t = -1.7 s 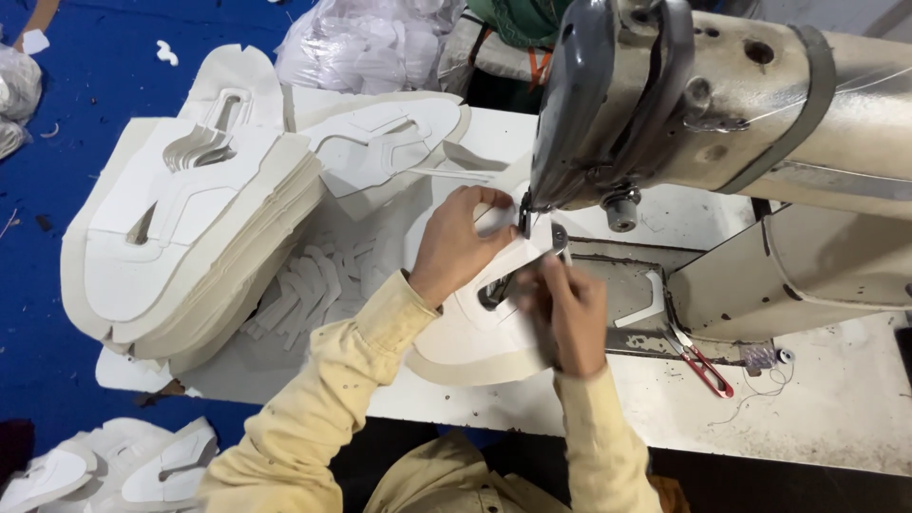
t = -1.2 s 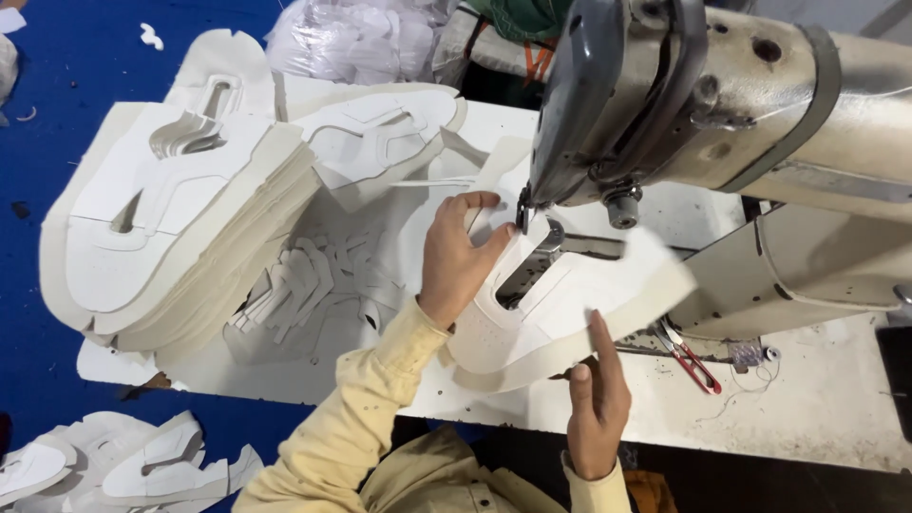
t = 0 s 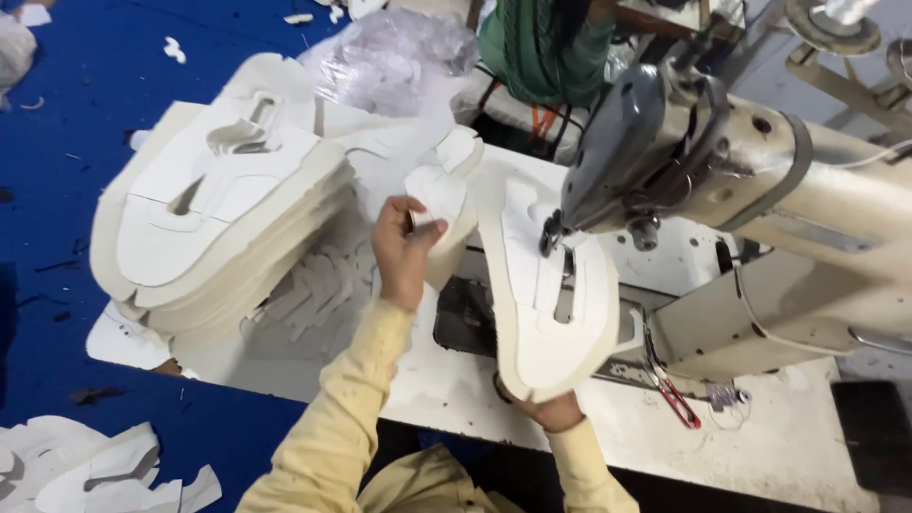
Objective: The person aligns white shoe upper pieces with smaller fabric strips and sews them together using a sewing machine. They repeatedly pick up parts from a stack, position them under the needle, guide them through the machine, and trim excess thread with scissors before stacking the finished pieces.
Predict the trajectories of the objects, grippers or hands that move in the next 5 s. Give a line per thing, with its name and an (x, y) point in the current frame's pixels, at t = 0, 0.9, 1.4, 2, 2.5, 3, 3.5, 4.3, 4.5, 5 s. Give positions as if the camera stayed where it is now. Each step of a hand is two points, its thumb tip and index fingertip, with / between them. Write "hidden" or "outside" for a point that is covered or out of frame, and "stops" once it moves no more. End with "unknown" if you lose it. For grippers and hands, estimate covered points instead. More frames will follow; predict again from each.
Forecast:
white shoe upper: (425, 188) (408, 202) (411, 159) stops
white shoe upper: (549, 292) (549, 292) (549, 292) (549, 292) (559, 286) (554, 280) (559, 271) (556, 268) (556, 264) (499, 254)
black scissors: (499, 378) (476, 352) (486, 343) (565, 296) stops
small white fabric strip: (547, 278) (547, 278) (547, 278) (547, 278) (538, 270) (540, 260) (544, 255) hidden hidden hidden
left hand: (447, 227)/(430, 210) (438, 227)/(425, 213) (462, 309)/(447, 281) (457, 327)/(450, 307) (532, 264)/(520, 230) (529, 260)/(517, 226) (534, 264)/(521, 229) (531, 264)/(521, 227) (530, 252)/(522, 215) (531, 303)/(508, 259)
right hand: (509, 369)/(512, 347) (507, 387)/(516, 374) (531, 394)/(542, 369) (587, 373)/(584, 357) (566, 336)/(588, 307) (573, 319)/(593, 286) (580, 305)/(598, 274) (576, 300)/(593, 271) (594, 301)/(616, 270) (776, 351)/(823, 330)

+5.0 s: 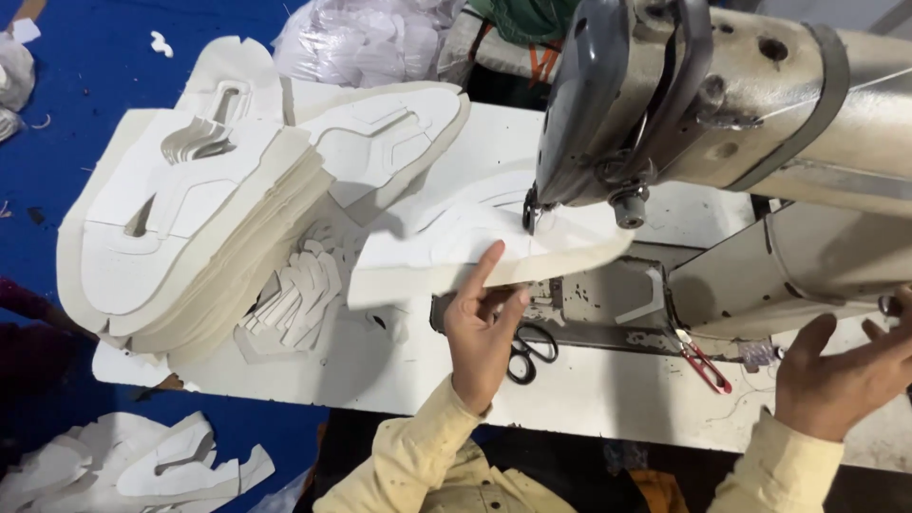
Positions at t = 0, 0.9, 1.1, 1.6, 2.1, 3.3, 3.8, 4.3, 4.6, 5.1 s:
white shoe upper: (484, 239) (497, 229) (498, 227) (523, 277) (523, 260) (514, 244) (507, 228) (534, 226) (549, 235) (549, 235)
white shoe upper: (167, 211) (167, 211) (167, 211) (167, 211) (167, 211) (167, 211) (167, 211) (168, 183) (76, 123) (338, 315)
small white fabric strip: hidden hidden hidden (518, 256) (508, 239) hidden hidden hidden hidden hidden
left hand: (525, 292)/(496, 243) (469, 269)/(472, 250) (467, 224)/(458, 202) (525, 297)/(515, 262) (515, 263)/(514, 240) (507, 261)/(498, 229) (433, 194)/(417, 166) (139, 186)/(69, 195) (90, 170)/(30, 167) (240, 376)/(220, 343)
right hand: (832, 325)/(898, 302) (832, 329)/(890, 304) (811, 328)/(884, 294) (572, 319)/(568, 298) (559, 288)/(558, 272) (532, 259)/(563, 206) (537, 237)/(566, 209) (531, 247)/(571, 220) (563, 243)/(579, 211) (583, 361)/(553, 337)

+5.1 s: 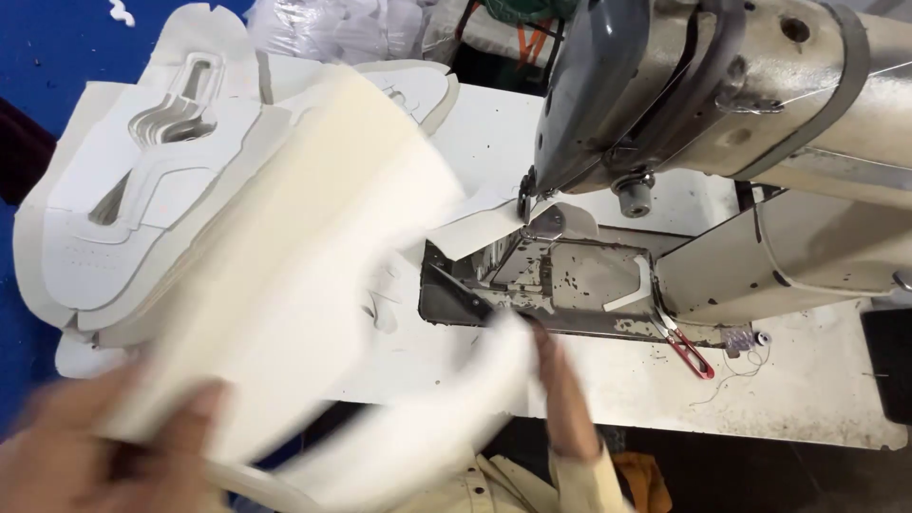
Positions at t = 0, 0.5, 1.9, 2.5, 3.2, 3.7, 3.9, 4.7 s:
white shoe upper: (321, 306) (558, 351) (511, 337) (512, 344) (511, 345) (511, 344) (517, 343) (505, 343)
small white fabric strip: hidden hidden (269, 279) (491, 332) (506, 331) (508, 334) (510, 335) (498, 346)
left hand: (217, 374)/(193, 340) (527, 351)/(519, 343) (278, 302)/(265, 298) (492, 368)/(488, 355) (505, 360)/(500, 348) (505, 361)/(500, 347) (486, 352)/(472, 334) (481, 332)/(488, 316)
right hand: (571, 344)/(540, 322) (757, 414)/(750, 392) (523, 371)/(532, 347) (518, 364)/(524, 335) (519, 371)/(521, 333) (505, 390)/(518, 334) (505, 391)/(521, 338) (498, 394)/(515, 347)

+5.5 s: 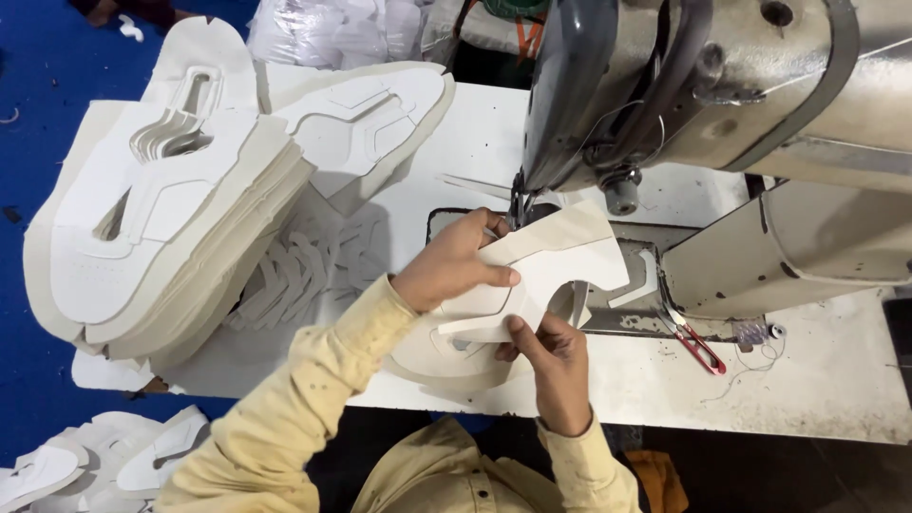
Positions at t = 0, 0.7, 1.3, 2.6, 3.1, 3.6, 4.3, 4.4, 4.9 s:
white shoe upper: (492, 182) (492, 182) (492, 182) (492, 182) (492, 182) (393, 157) (317, 194) (295, 182) (351, 126)
white shoe upper: (506, 292) (481, 263) (480, 282) (564, 267) (537, 269) stops
black scissors: (423, 288) (423, 288) (423, 288) hidden (501, 362) (496, 361) (465, 325) (473, 321) (470, 351)
small white fabric strip: (510, 311) (481, 254) (515, 245) (521, 241) (514, 241) (514, 241) (514, 241) (514, 241) (522, 241)
left hand: (515, 276)/(509, 236) (504, 227)/(516, 191) (505, 249)/(490, 215) (511, 240)/(487, 213) (458, 226)/(429, 200) (436, 186)/(445, 181) (358, 187)/(347, 181) (343, 142)/(328, 117) (509, 229)/(454, 171)
right hand: (514, 323)/(503, 325) (492, 268)/(477, 278) (517, 260)/(505, 269) (658, 325)/(665, 268) (516, 359)/(523, 339) (504, 369)/(506, 358) (461, 337)/(475, 333) (472, 342)/(488, 339) (653, 310)/(652, 260)

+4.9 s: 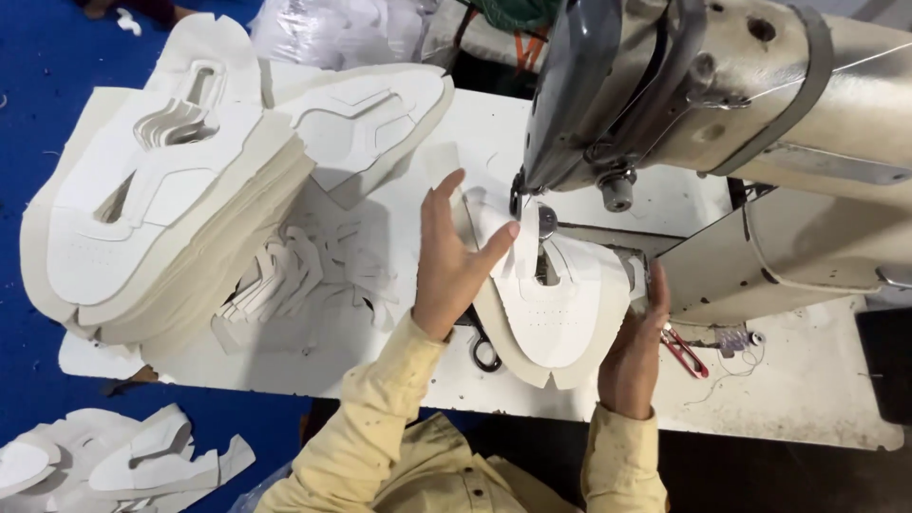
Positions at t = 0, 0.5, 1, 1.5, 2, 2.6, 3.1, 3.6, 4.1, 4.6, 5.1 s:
white shoe upper: (542, 271) (544, 257) (546, 249) (542, 249) (543, 234) (476, 226) (479, 219) (506, 259) (499, 235) (509, 244) (505, 232)
small white fabric strip: (526, 242) (516, 237) (517, 232) (513, 233) (516, 219) (470, 210) (475, 201) (499, 261) (494, 239) (501, 237) (501, 225)
left hand: (511, 232)/(460, 175) (508, 233)/(489, 204) (508, 236)/(492, 197) (509, 248)/(498, 216) (508, 224)/(496, 181) (475, 299)/(456, 248) (452, 200)/(439, 176) (505, 296)/(498, 262) (505, 256)/(497, 222) (514, 253)/(493, 213) (498, 258)/(485, 223)
right hand: (647, 315)/(646, 269) (577, 319)/(614, 271) (579, 302)/(619, 250) (573, 304)/(610, 254) (586, 280)/(622, 231) (807, 322)/(865, 301) (774, 324)/(842, 285) (563, 315)/(551, 304) (556, 275)/(550, 268) (536, 271)/(530, 265) (526, 256)/(566, 237)

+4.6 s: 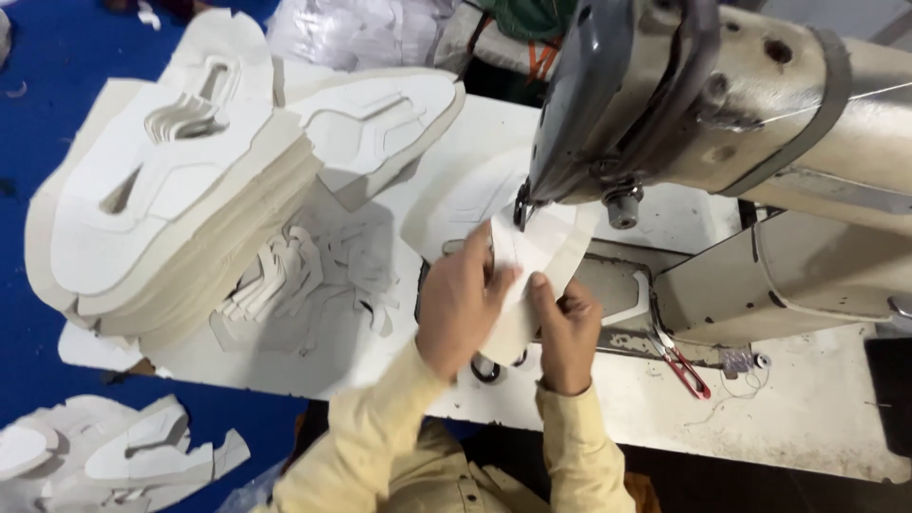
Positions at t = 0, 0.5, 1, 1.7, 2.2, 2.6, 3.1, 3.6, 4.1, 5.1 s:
white shoe upper: (513, 249) (511, 238) (516, 223) (487, 220) (484, 230) stops
white shoe upper: (148, 188) (148, 188) (148, 188) (188, 164) (265, 265) (524, 348) (514, 341) (500, 339) (517, 345) (504, 341)
small white fabric strip: hidden hidden hidden hidden hidden hidden (337, 291) (452, 347) (413, 370) (478, 360)
left hand: (517, 259)/(499, 218) (502, 263)/(490, 227) (498, 221)/(503, 193) (168, 169)/(73, 169) (259, 282)/(210, 227) (480, 386)/(485, 366) (311, 302)/(300, 302) (445, 372)/(441, 362) (392, 364)/(394, 358) (478, 391)/(473, 353)
right hand: (538, 278)/(532, 271) (529, 262)/(571, 245) (528, 242)/(564, 204) (599, 196)/(584, 185) (494, 371)/(475, 356) (571, 410)/(614, 379) (510, 395)/(528, 377) (503, 388)/(513, 364) (515, 388)/(526, 360) (504, 378)/(510, 373)

